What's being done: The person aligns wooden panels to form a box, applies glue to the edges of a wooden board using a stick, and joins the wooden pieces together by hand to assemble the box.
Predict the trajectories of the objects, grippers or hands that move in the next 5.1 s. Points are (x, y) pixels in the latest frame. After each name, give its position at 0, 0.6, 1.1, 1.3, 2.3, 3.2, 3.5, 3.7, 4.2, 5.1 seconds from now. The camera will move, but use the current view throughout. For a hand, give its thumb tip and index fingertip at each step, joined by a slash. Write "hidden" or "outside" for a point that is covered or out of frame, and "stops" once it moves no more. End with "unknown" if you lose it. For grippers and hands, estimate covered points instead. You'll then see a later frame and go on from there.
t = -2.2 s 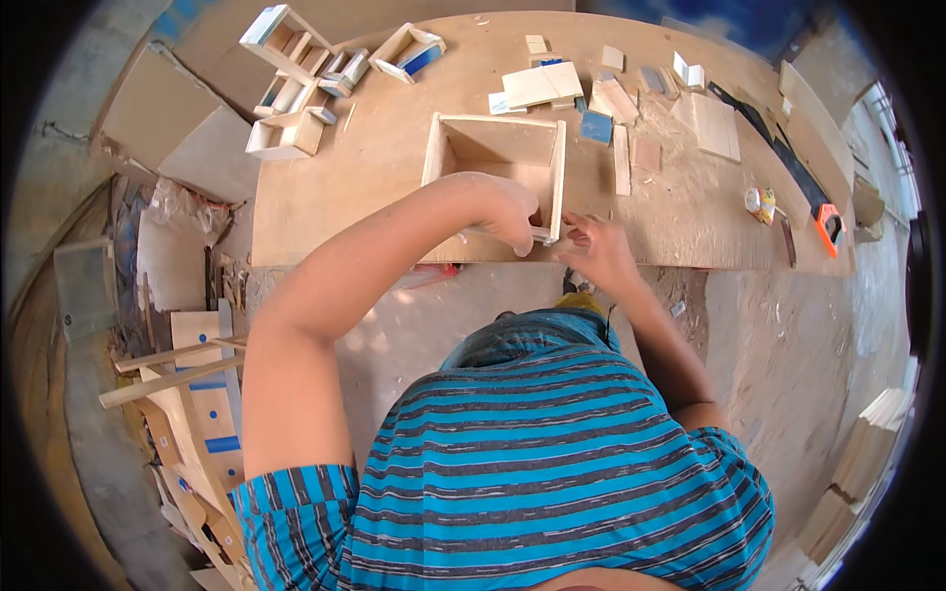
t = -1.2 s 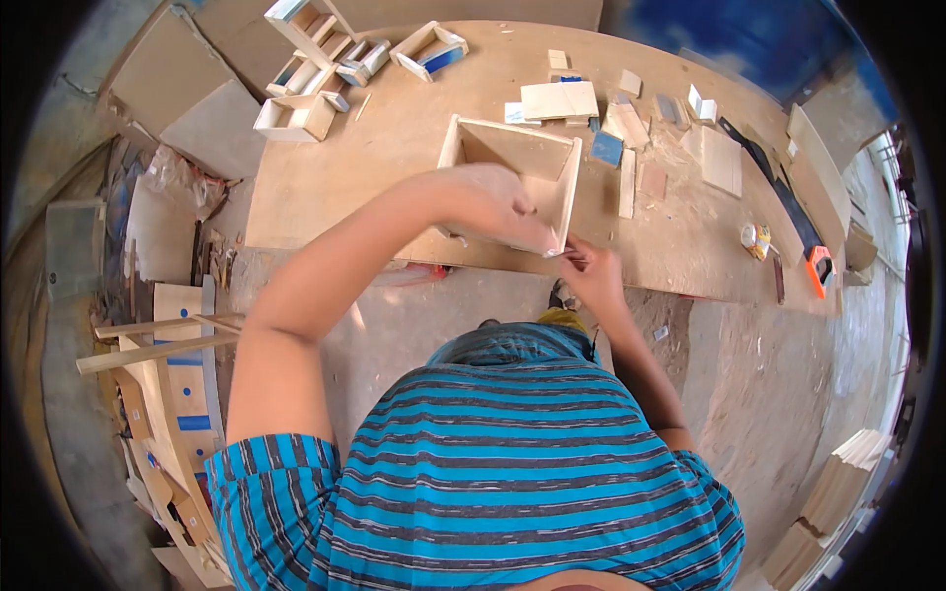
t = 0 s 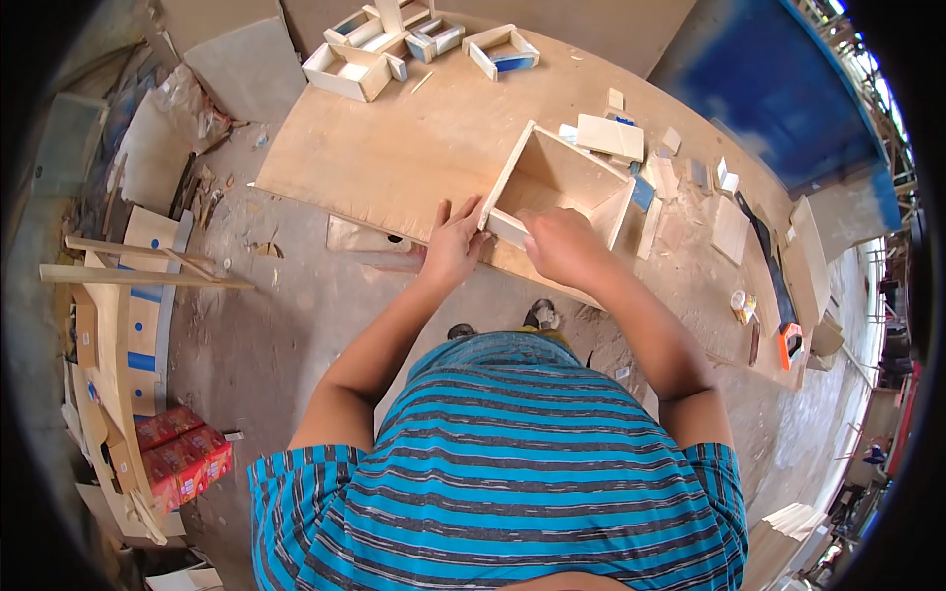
left hand: (480, 233)/(488, 197) (481, 235)/(488, 201) (482, 243)/(486, 204) (468, 243)/(466, 190) (534, 145)/(544, 133) (536, 138)/(545, 129) (505, 129)/(519, 134) (508, 141)/(520, 154) (511, 144)/(507, 125) (528, 157)/(521, 121)
right hand: (531, 244)/(528, 228) (533, 242)/(529, 227) (533, 243)/(532, 227) (547, 224)/(553, 177) (598, 179)/(591, 176) (602, 187)/(595, 170) (652, 158)/(654, 137) (654, 182)/(631, 161) (657, 173)/(624, 162) (591, 174)/(578, 168)

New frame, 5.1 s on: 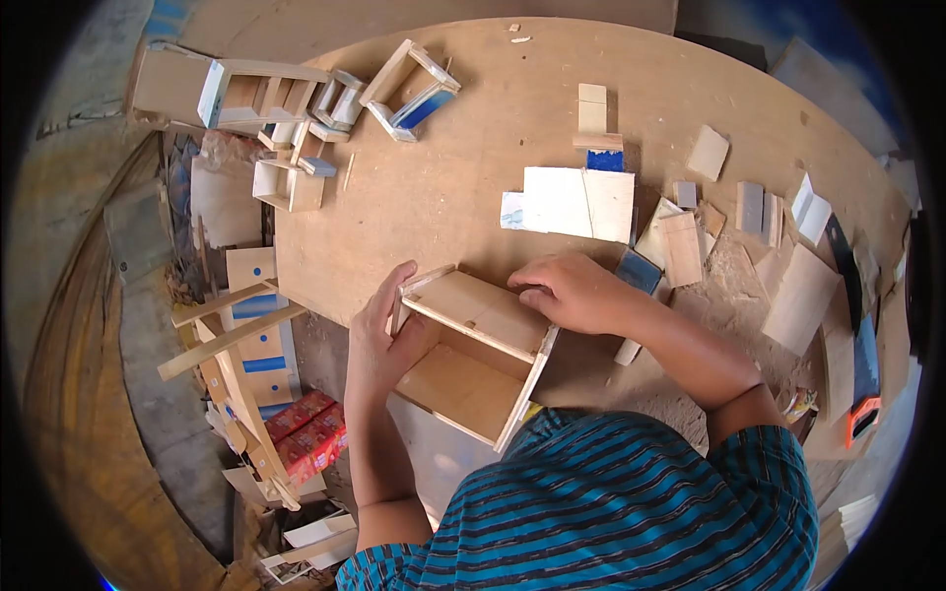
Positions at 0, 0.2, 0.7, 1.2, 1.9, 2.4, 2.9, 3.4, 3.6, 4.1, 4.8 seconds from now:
open wooden box: (470, 355) (465, 362) (453, 370) (456, 370) (457, 368) (451, 386) (462, 372) (463, 363) stops
pale plywood panel: (578, 202) (578, 202) (578, 202) (578, 202) (578, 202) (578, 202) (578, 202) (578, 202) (578, 202) (578, 202) (769, 272)
left hand: (416, 323)/(405, 266) (403, 328)/(410, 262) (397, 300)/(431, 283) (400, 294)/(432, 289) (399, 297)/(431, 290) (363, 332)/(403, 258) (390, 353)/(413, 277) (395, 342)/(412, 277) (339, 345)/(375, 274) (341, 358)/(338, 335) (461, 564)/(470, 529)
right hand: (526, 297)/(516, 280) (492, 300)/(496, 278) (457, 319)/(474, 311) (458, 320)/(475, 310) (458, 318)/(472, 308) (428, 346)/(448, 275) (512, 346)/(515, 292) (526, 341)/(526, 291) (637, 348)/(662, 303) (639, 311)/(655, 268) (801, 310)/(796, 274)

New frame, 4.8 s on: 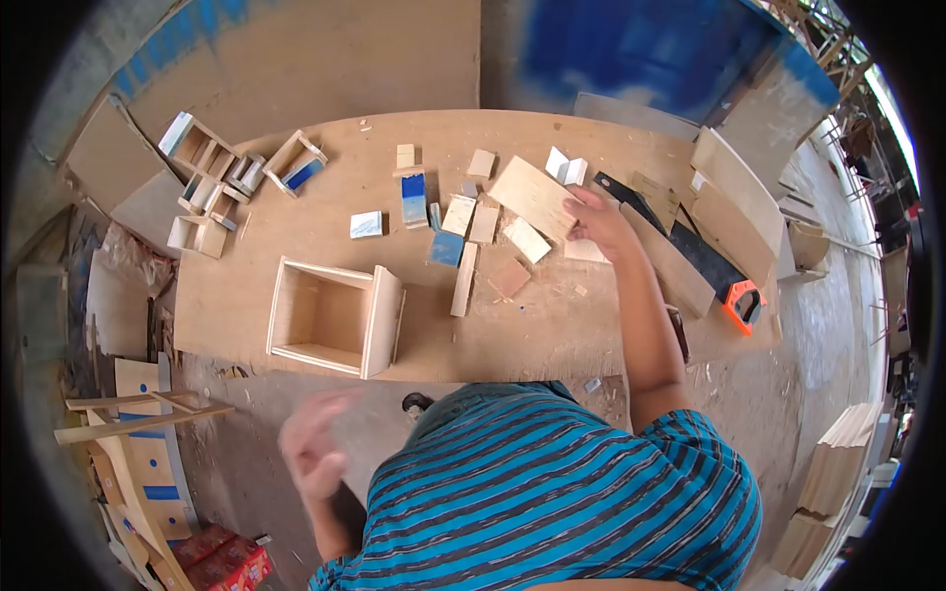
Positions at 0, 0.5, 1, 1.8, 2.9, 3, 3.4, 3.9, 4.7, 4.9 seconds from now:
pale plywood panel: (534, 198) (463, 329) (286, 306) (290, 303) (294, 305) (294, 305) (294, 305) (295, 307) stops
left hand: (347, 461)/(344, 398) (409, 376)/(384, 328) (258, 348)/(253, 336) (259, 356)/(251, 338) (279, 357)/(256, 341) (298, 354)/(258, 334) (305, 351)/(260, 328) (277, 359)/(257, 338) (253, 361)/(257, 339) (251, 358)/(255, 339)
right hand: (565, 201)/(559, 193) (484, 283)/(451, 264) (283, 267)/(285, 259) (297, 273)/(270, 251) (308, 237)/(283, 231) (310, 244)/(293, 241) (316, 246)/(301, 241) (305, 257)/(299, 252) (313, 257)/(290, 234) (323, 284)/(270, 276)

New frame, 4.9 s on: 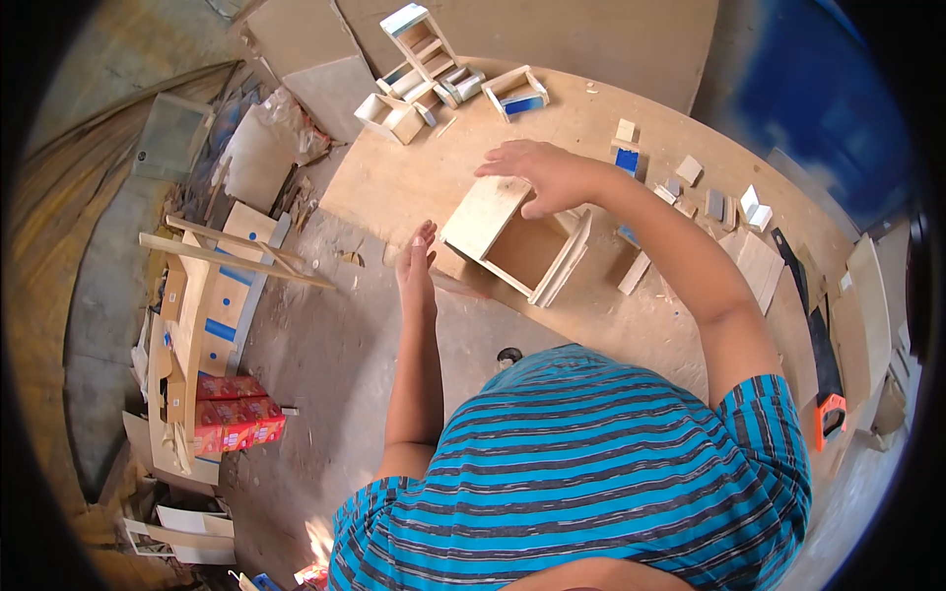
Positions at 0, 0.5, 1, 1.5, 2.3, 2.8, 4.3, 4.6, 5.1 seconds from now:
pale plywood panel: (485, 216) (485, 216) (480, 225) (739, 212) (716, 217) stops
wide grained wooden panel: (758, 269) (758, 269) (758, 269) (754, 262) (742, 247) (489, 193) (497, 219) stops
left hand: (418, 237)/(426, 224) (435, 248)/(412, 223) (428, 266)/(413, 236) (405, 289)/(372, 263) (515, 308)/(493, 235) (437, 213)/(432, 188) (420, 242)/(425, 223) (431, 257)/(430, 233) (440, 261)/(437, 235)
right hand: (531, 201)/(483, 171) (557, 186)/(528, 133) (521, 217)/(479, 185) (731, 242)/(772, 220) (785, 237)/(774, 217) (499, 148)/(495, 138) (535, 230)/(474, 173) (541, 232)/(477, 174) (546, 229)/(483, 174)

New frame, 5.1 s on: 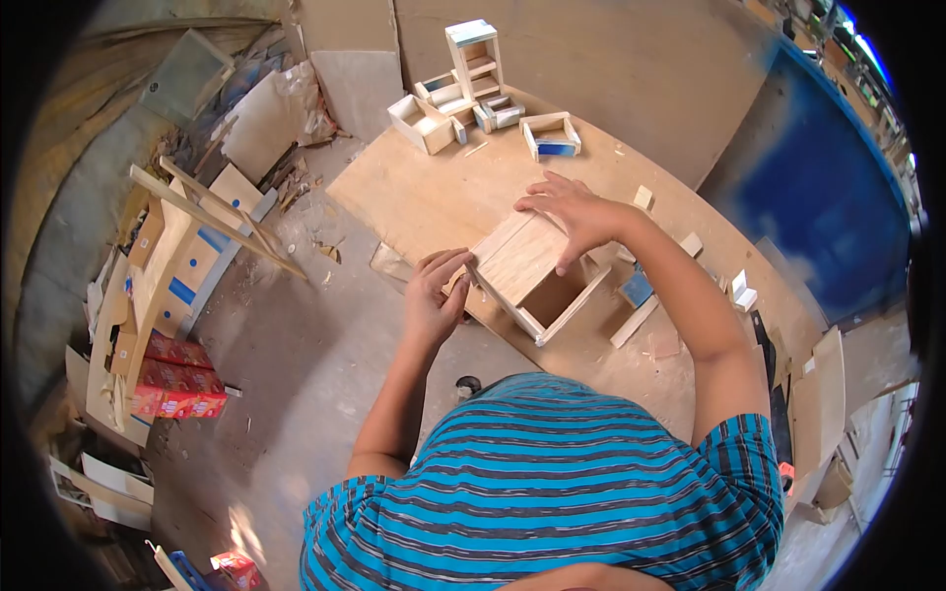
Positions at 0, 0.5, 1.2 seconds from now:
wide grained wooden panel: (519, 254) (516, 253) (494, 251)
left hand: (464, 280)/(468, 254) (467, 279)/(472, 254) (403, 279)/(406, 275)
right hand: (568, 273)/(522, 207) (569, 271)/(524, 206) (780, 303)/(777, 300)

